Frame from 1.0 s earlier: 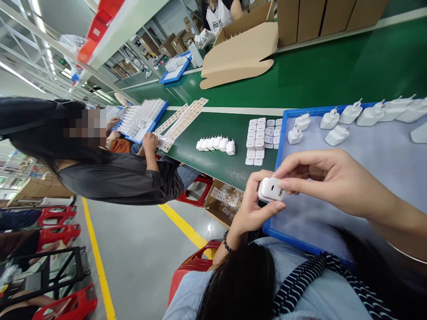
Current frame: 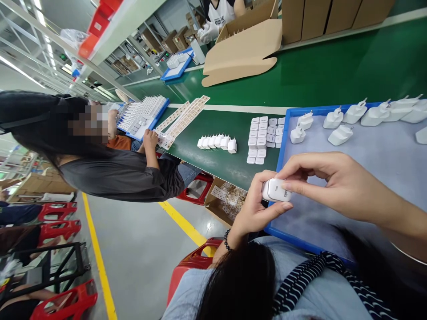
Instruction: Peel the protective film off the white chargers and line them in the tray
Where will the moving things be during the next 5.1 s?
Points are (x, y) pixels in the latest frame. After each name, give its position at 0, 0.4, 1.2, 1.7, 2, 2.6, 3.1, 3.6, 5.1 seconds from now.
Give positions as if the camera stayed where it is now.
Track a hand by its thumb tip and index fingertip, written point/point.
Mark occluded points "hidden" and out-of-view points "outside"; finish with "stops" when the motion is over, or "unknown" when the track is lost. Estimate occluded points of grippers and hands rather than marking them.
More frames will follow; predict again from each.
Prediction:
white charger: (276, 190) (276, 191) (280, 196) (281, 196) (276, 194) (263, 197) (267, 195) (267, 197) (304, 130)
left hand: (292, 210)/(280, 181) (293, 211)/(281, 182) (298, 219)/(286, 189) (299, 219)/(291, 190) (289, 216)/(280, 187) (273, 209)/(266, 191) (269, 197)/(270, 191) (271, 197)/(268, 193) (267, 169)/(266, 165)
right hand: (277, 183)/(279, 190) (277, 184)/(278, 191) (279, 190)/(290, 187) (276, 191)/(296, 187) (273, 193)/(287, 191) (275, 203)/(263, 187) (274, 198)/(262, 181) (273, 201)/(262, 187) (305, 140)/(299, 129)

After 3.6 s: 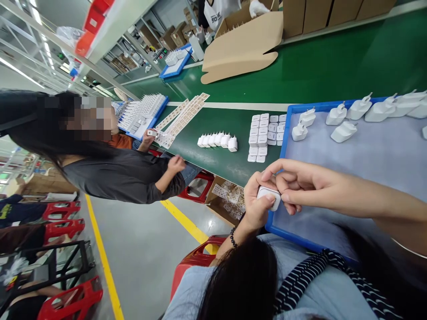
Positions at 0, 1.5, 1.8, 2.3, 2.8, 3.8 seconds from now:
white charger: (269, 197) (306, 128) (348, 121) (399, 114) stops
white charger: (344, 132) (344, 132) (344, 132) (341, 129) (337, 132) (329, 127)
left hand: (273, 196)/(269, 192) (268, 168)/(267, 164) (253, 165)/(253, 161) (241, 147)/(235, 139) (272, 149)/(274, 140) (332, 114)/(344, 102)
right hand: (274, 200)/(263, 186) (308, 138)/(301, 127) unknown

